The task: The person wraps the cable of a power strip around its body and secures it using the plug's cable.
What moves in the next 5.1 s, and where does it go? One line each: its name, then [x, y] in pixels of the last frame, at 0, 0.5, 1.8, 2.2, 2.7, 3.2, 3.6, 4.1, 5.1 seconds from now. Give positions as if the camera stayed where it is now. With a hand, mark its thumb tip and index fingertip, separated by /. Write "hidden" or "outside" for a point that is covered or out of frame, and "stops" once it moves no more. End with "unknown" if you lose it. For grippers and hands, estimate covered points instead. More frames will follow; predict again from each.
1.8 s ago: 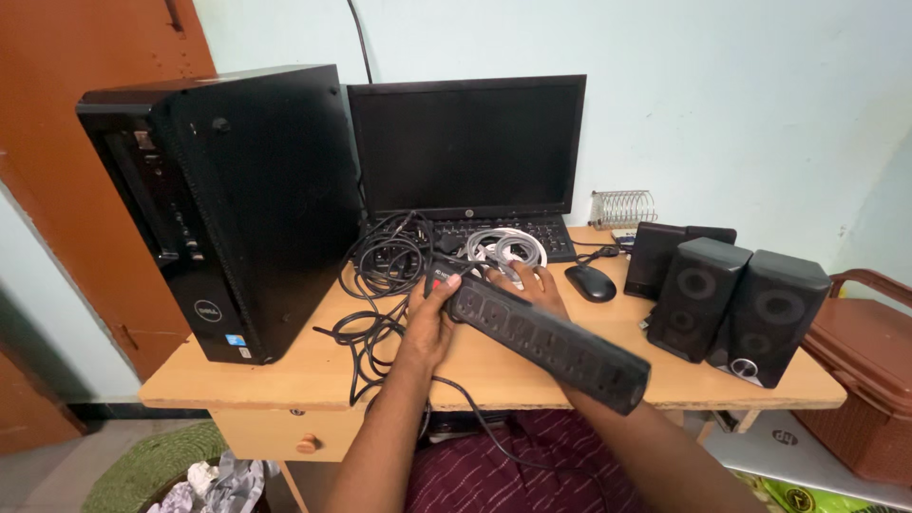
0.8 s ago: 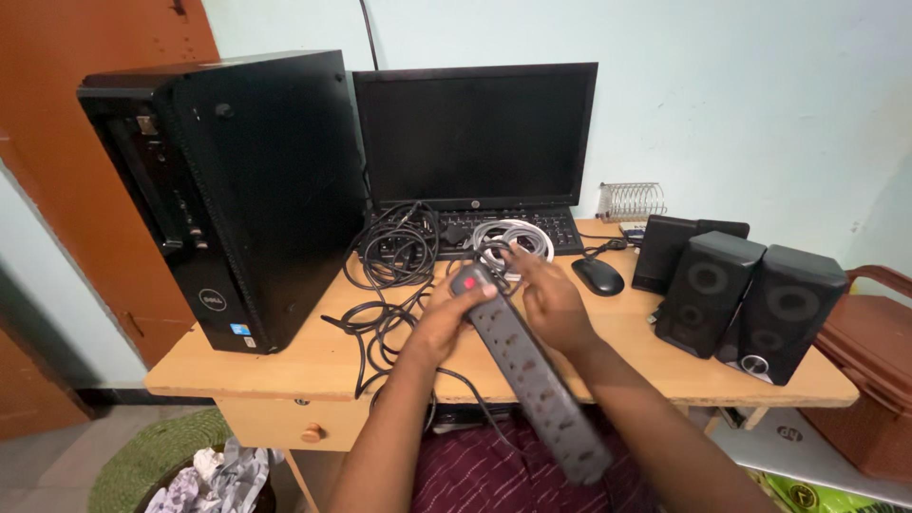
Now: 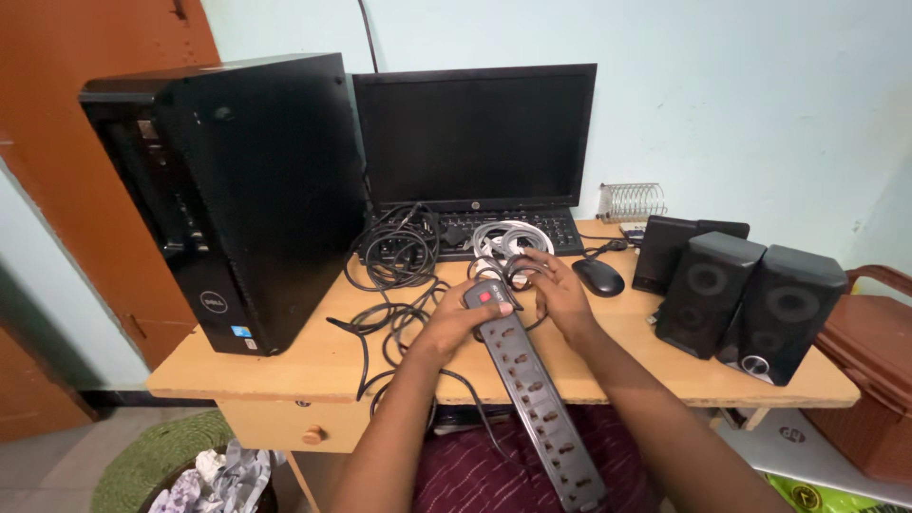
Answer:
black power strip with cable: [530, 388] [538, 369] [526, 238] [533, 222] [538, 204] [494, 329] [486, 317] [512, 275] [513, 253]
left hand: [506, 311]/[503, 292] [491, 294]/[486, 277] [427, 200]/[431, 211] [423, 196]/[435, 202] [401, 168]/[418, 178] [440, 195]/[431, 213] [443, 199]/[429, 210] [450, 179]/[435, 194] [453, 218]/[435, 177]
right hand: [531, 275]/[526, 255] [509, 293]/[503, 257] [473, 288]/[473, 276] [496, 233]/[495, 226] [482, 249]/[478, 246] [503, 234]/[524, 211] [515, 237]/[548, 203] [470, 251]/[518, 199] [510, 201]/[553, 171]

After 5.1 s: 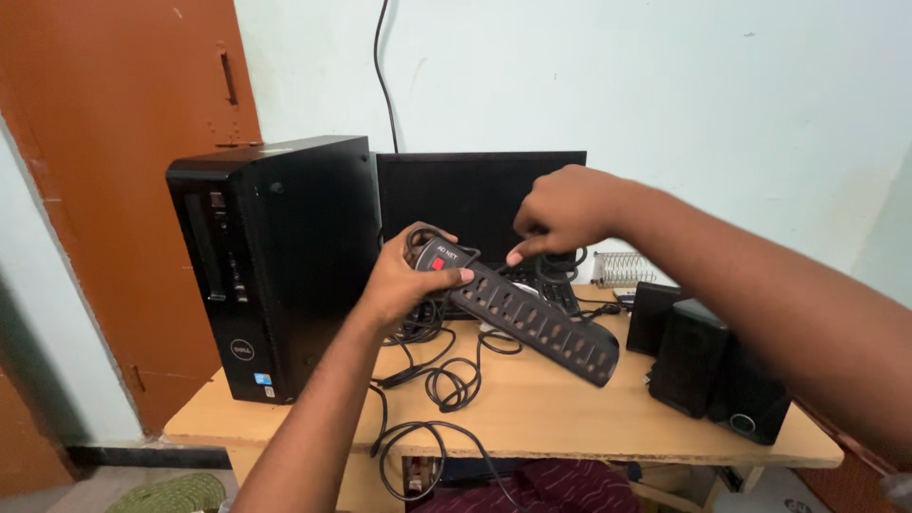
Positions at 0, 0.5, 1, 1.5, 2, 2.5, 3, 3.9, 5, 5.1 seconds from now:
black power strip with cable: [519, 311] [502, 337] [476, 264] [462, 251] [471, 214] [520, 195] [508, 202] [535, 220] [572, 326] [571, 338]
left hand: [467, 279]/[452, 244] [479, 293]/[472, 253] [461, 240]/[432, 205] [447, 231]/[422, 196] [451, 199]/[413, 177] [454, 218]/[426, 214] [453, 224]/[426, 220] [471, 228]/[461, 221] [463, 266]/[474, 259] [462, 271]/[474, 268]
right hand: [516, 266]/[552, 242] [545, 274]/[554, 289] [526, 213]/[496, 228] [528, 231]/[517, 259] [490, 244]/[487, 268] [473, 273]/[454, 278] [481, 276]/[475, 266] [510, 300]/[495, 297] [509, 297]/[517, 289] [501, 293]/[505, 289]

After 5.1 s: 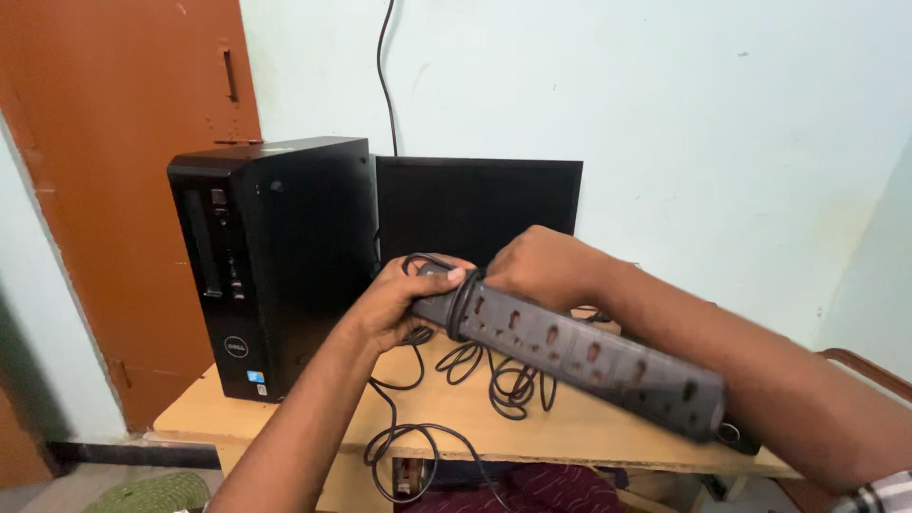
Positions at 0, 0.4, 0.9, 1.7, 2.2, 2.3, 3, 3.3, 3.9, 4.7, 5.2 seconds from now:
black power strip with cable: [561, 345] [501, 402] [476, 334] [421, 316] [468, 242] [483, 229] [533, 122] [558, 140] [491, 331] [497, 200] [488, 173]
left hand: [458, 276]/[468, 273] [465, 326]/[476, 309] [471, 287]/[454, 270] [452, 257]/[447, 226] [486, 194]/[469, 153] [488, 184]/[464, 155] [434, 129]/[429, 125] [444, 146]/[443, 142] [463, 228]/[474, 212] [510, 148]/[492, 113] [514, 119]/[502, 63]
right hand: [494, 299]/[499, 295] [491, 292]/[513, 277] [509, 269]/[536, 281] [499, 235]/[529, 247] [531, 193]/[561, 214] [533, 187]/[566, 211] [492, 210]/[475, 232] [487, 228]/[476, 245] [493, 259]/[496, 245] [556, 162]/[564, 192] [551, 152]/[589, 179]

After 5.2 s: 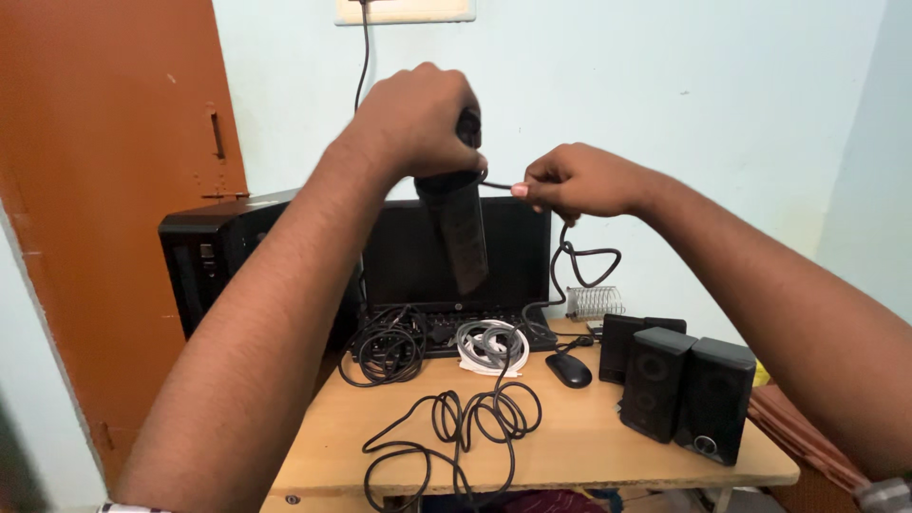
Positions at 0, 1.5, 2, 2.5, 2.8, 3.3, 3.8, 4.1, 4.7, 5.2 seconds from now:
black power strip with cable: [456, 217] [484, 221] [486, 245] [493, 221] [520, 213] [545, 332] [466, 308] [473, 280] [472, 182] [496, 168]
left hand: [475, 169]/[461, 122] [423, 209]/[414, 210] [427, 239]/[422, 238] [431, 217]/[424, 211] [433, 217]/[432, 214] [463, 241]/[458, 246] [450, 232]/[422, 213] [461, 207]/[425, 185] [455, 142]/[417, 148] [439, 147]/[418, 162]
right hand: [512, 195]/[548, 216] [490, 248]/[465, 263] [484, 278]/[462, 291] [493, 274]/[465, 285] [498, 280]/[472, 284] [509, 299]/[520, 292] [538, 236]/[551, 224] [541, 223]/[551, 239] [535, 265]/[497, 207] [483, 231]/[465, 232]

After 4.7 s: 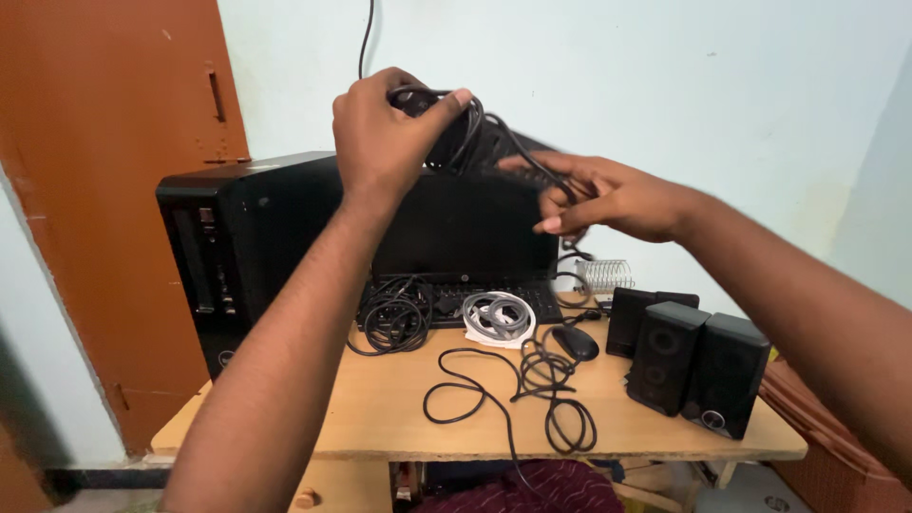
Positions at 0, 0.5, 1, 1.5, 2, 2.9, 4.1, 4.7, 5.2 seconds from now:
black power strip with cable: [482, 143] [508, 128] [543, 116] [545, 277] [487, 279] [504, 101] [492, 259] [476, 115] [495, 127]
left hand: [465, 98]/[423, 105] [447, 104]/[424, 120] [419, 113]/[417, 129] [444, 174]/[441, 182] [458, 202]/[429, 185] [406, 95]/[397, 109] [487, 204]/[450, 172] [443, 78]/[400, 83] [412, 103]/[401, 119]
right hand: [547, 232]/[507, 171] [492, 196]/[473, 197] [496, 227]/[490, 222] [539, 226]/[541, 226] [520, 204]/[560, 188] [491, 189]/[476, 215] [523, 225]/[533, 215] [529, 145]/[505, 190] [495, 171]/[492, 195]

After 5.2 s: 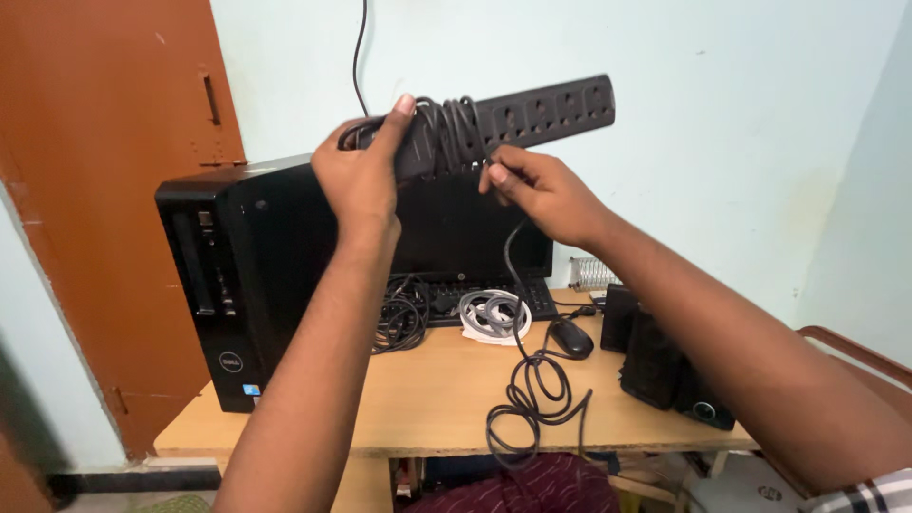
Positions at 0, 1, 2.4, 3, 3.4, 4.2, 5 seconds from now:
black power strip with cable: [489, 125] [479, 222] [500, 368] [475, 273] [484, 209] [508, 219] [508, 342]
left hand: [407, 103]/[397, 120] [407, 212]/[400, 223] [469, 266]/[449, 264] [438, 213]/[415, 225] [433, 179]/[416, 203] [402, 189]/[398, 202] [451, 258]/[434, 268]
right hand: [489, 168]/[487, 193] [472, 257]/[472, 277] [486, 299]/[501, 284] [495, 259]/[505, 268] [470, 236]/[486, 176] [523, 256]/[514, 250] [508, 292]/[523, 276]

